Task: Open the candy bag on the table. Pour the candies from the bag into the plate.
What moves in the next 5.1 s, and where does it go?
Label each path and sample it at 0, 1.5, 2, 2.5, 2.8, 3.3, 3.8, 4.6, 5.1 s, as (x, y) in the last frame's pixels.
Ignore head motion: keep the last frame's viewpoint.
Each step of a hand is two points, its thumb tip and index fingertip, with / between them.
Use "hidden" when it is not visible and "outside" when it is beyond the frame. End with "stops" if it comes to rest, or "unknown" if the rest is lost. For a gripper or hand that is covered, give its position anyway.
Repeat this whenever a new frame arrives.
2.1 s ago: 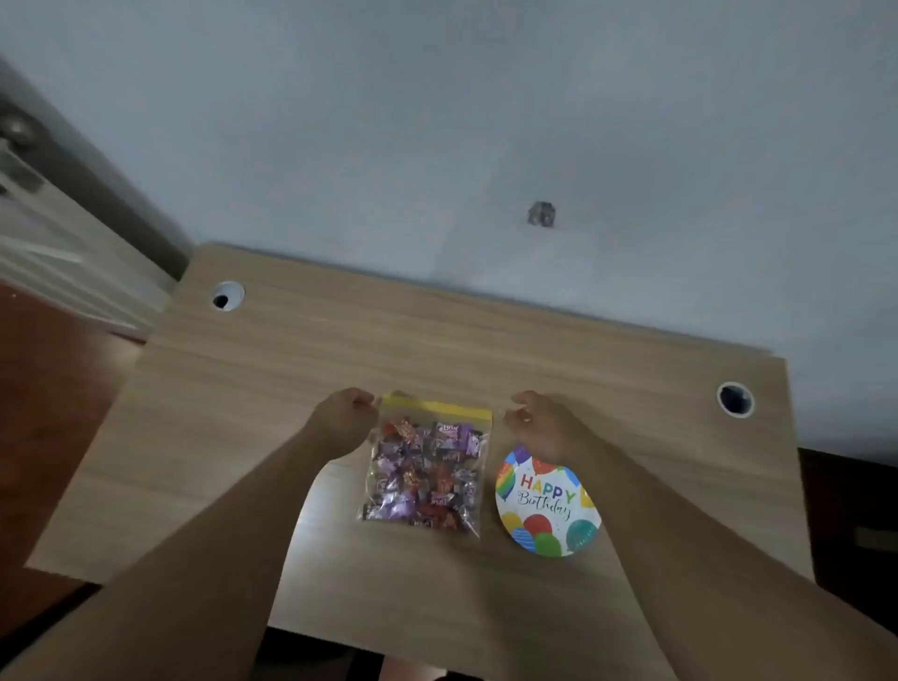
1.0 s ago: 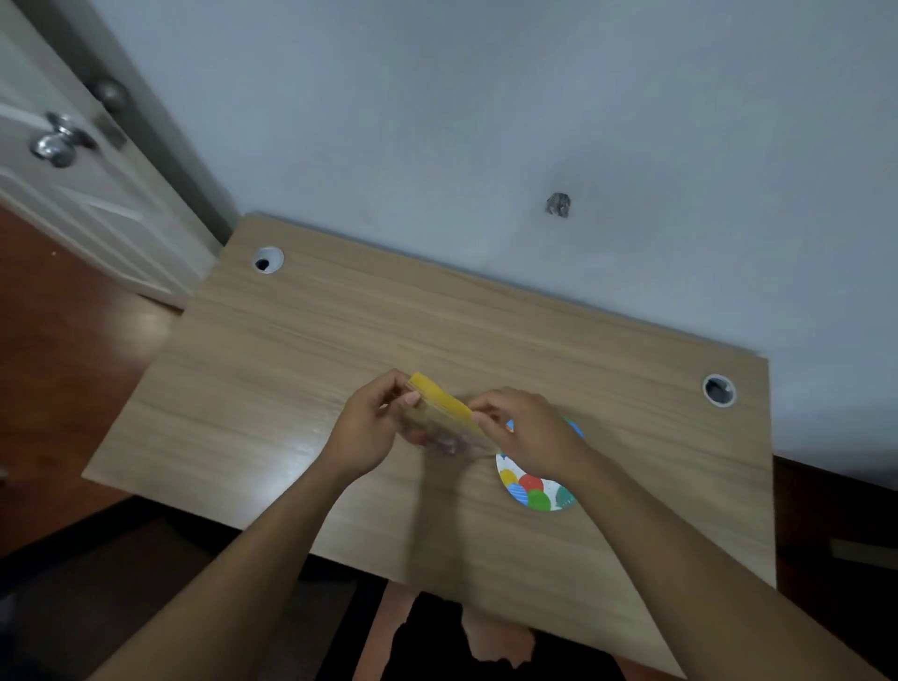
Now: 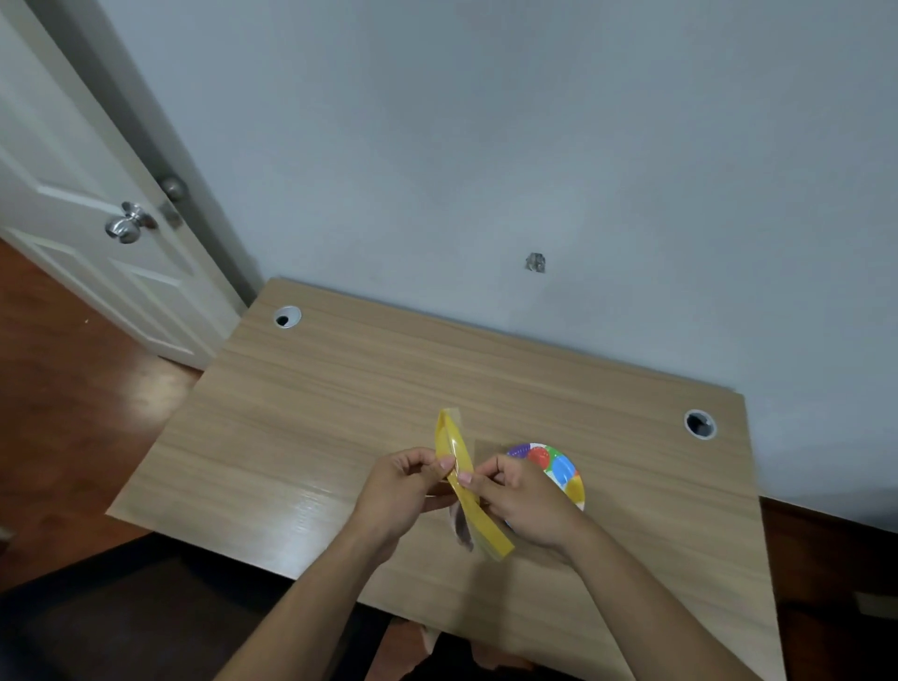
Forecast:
clear candy bag with yellow zip top: (467, 491) (509, 484) (546, 469) (552, 499) (552, 523) (549, 542) (545, 547) (543, 551) (538, 551)
left hand: (449, 461)/(449, 483) (428, 434)/(440, 418) (501, 445)/(513, 459) (509, 449)/(522, 450) (528, 476)/(520, 478) (537, 504)/(523, 499) (530, 505)/(529, 515) (525, 530)/(523, 534) (533, 545)/(515, 532)
right hand: (460, 474)/(469, 488) (531, 437)/(541, 438) (617, 420)/(593, 428) (593, 468)/(557, 475) (576, 492)/(560, 523) (565, 513)/(556, 515) (561, 516)/(550, 529) (556, 531)/(562, 571) (552, 541)/(555, 566)

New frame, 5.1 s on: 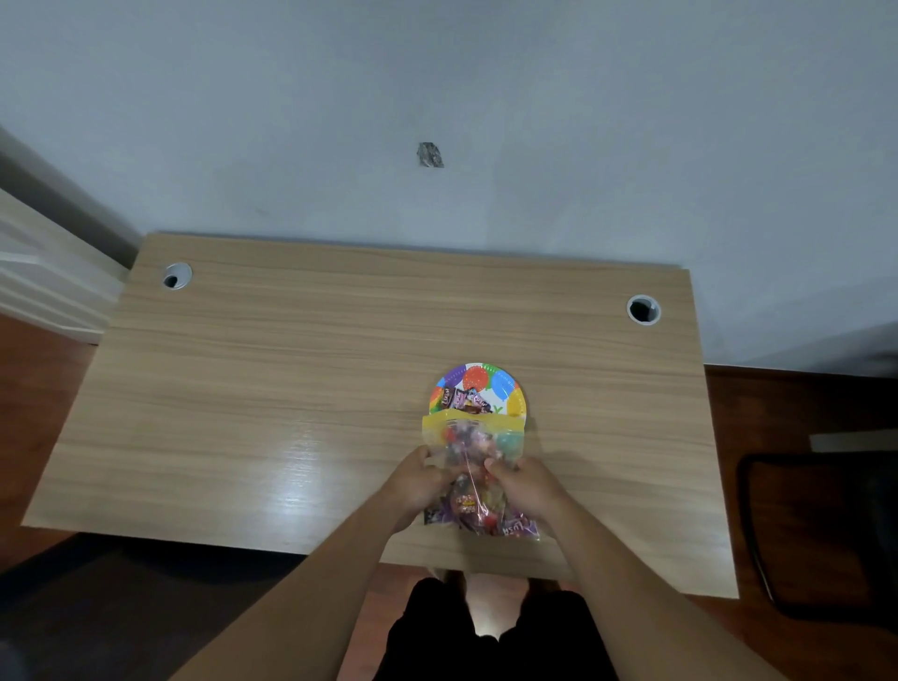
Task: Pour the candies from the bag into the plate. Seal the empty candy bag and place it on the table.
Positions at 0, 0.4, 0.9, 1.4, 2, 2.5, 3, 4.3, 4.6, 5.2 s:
clear candy bag with yellow zip top: (476, 475) (475, 477) (478, 470) (476, 456) (462, 394) (408, 349) (378, 365) (393, 380) (393, 377) (377, 386)
left hand: (467, 471)/(452, 460) (464, 477)/(448, 461) (460, 469)/(450, 459) (452, 430)/(448, 440) (406, 366)/(411, 382) (391, 339)/(394, 343) (354, 318)/(354, 321) (362, 327)/(365, 326) (342, 328)/(358, 330) (355, 325)/(352, 341)
right hand: (490, 461)/(494, 486) (489, 469)/(488, 484) (494, 460)/(498, 471) (498, 450)/(497, 454) (499, 393)/(494, 414) (406, 355)/(414, 329) (375, 339)/(391, 340) (384, 349)/(393, 347) (372, 350)/(381, 353) (359, 339)/(372, 345)

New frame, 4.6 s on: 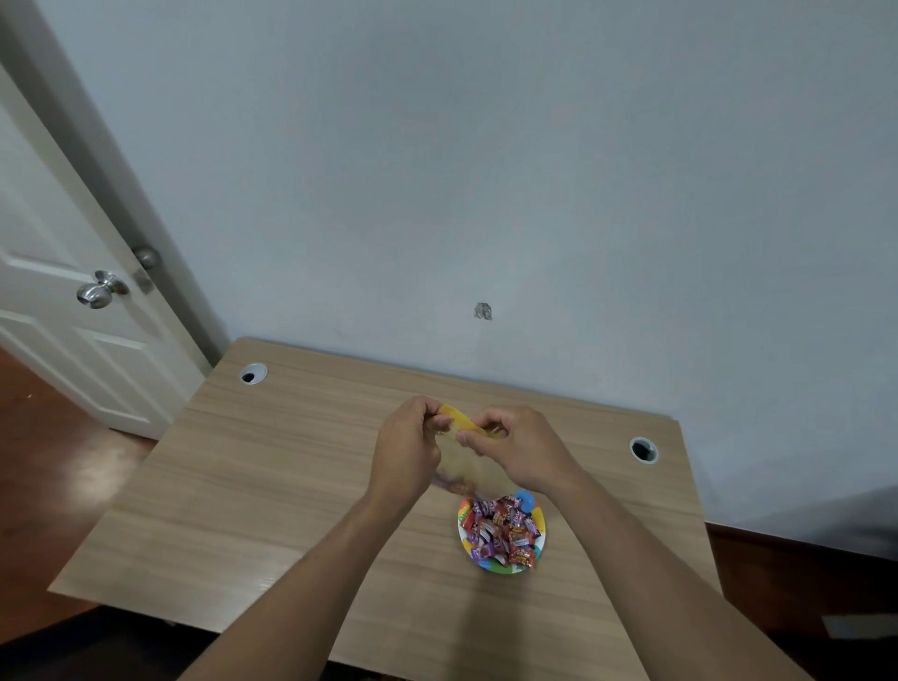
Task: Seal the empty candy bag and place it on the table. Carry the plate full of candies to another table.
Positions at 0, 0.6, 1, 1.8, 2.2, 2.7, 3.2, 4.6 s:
clear candy bag with yellow zip top: (467, 461) (460, 463) (457, 466) (431, 453) (421, 455) (413, 467) (389, 503) (385, 492)
left hand: (430, 421)/(442, 423) (450, 416)/(447, 427) (447, 422)/(440, 433) (387, 413)/(391, 420) (369, 412)/(371, 421) (357, 426)/(358, 437) (331, 468)/(332, 478) (474, 510)/(461, 507)
right hand: (460, 436)/(464, 440) (454, 426)/(459, 432) (451, 429)/(456, 439) (450, 444)/(463, 449) (463, 453)/(477, 459) (465, 463)/(479, 470) (436, 492)/(444, 500) (533, 562)/(543, 557)

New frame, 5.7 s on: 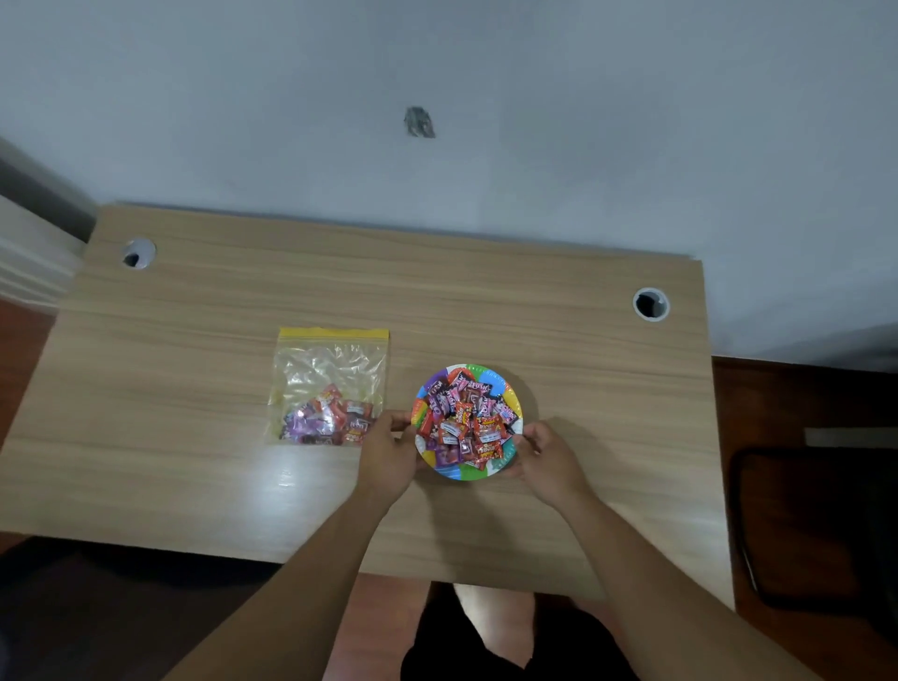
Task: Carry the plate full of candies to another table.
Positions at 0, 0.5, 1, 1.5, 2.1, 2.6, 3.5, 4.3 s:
colorful birthday paper plate: (467, 421) (521, 452) (664, 658) outside outside outside outside outside
left hand: (407, 430)/(411, 427) (450, 428)/(457, 428) (567, 569)/(574, 568) outside outside outside outside outside
right hand: (520, 442)/(515, 447) (577, 479)/(567, 478) outside outside outside outside outside outside

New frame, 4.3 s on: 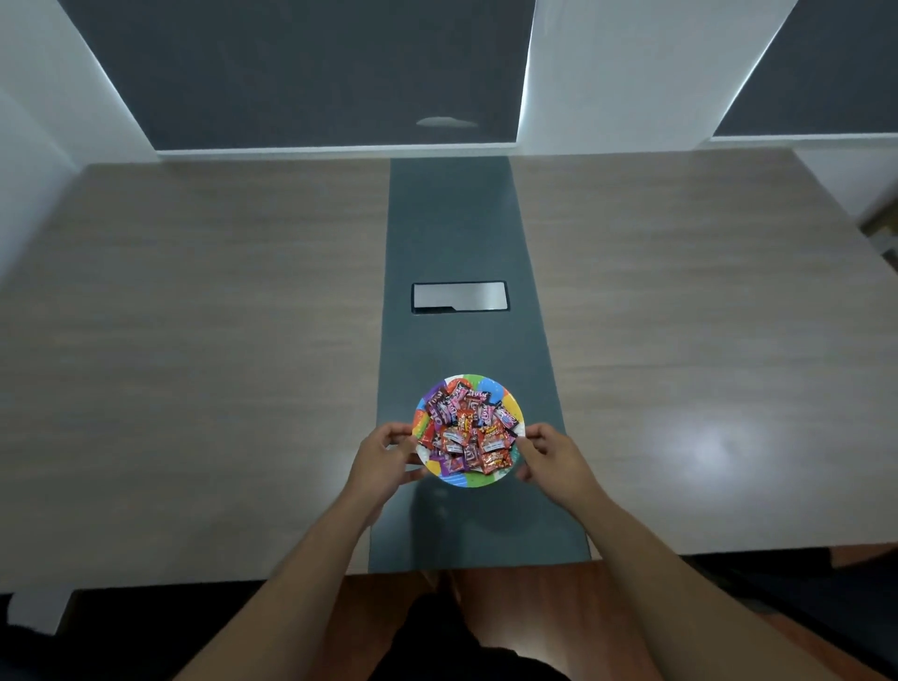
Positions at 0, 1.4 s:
colorful birthday paper plate: (469, 431) (462, 302)
left hand: (415, 436)/(417, 435) (424, 303)/(427, 304)
right hand: (520, 440)/(521, 446) (496, 305)/(495, 310)

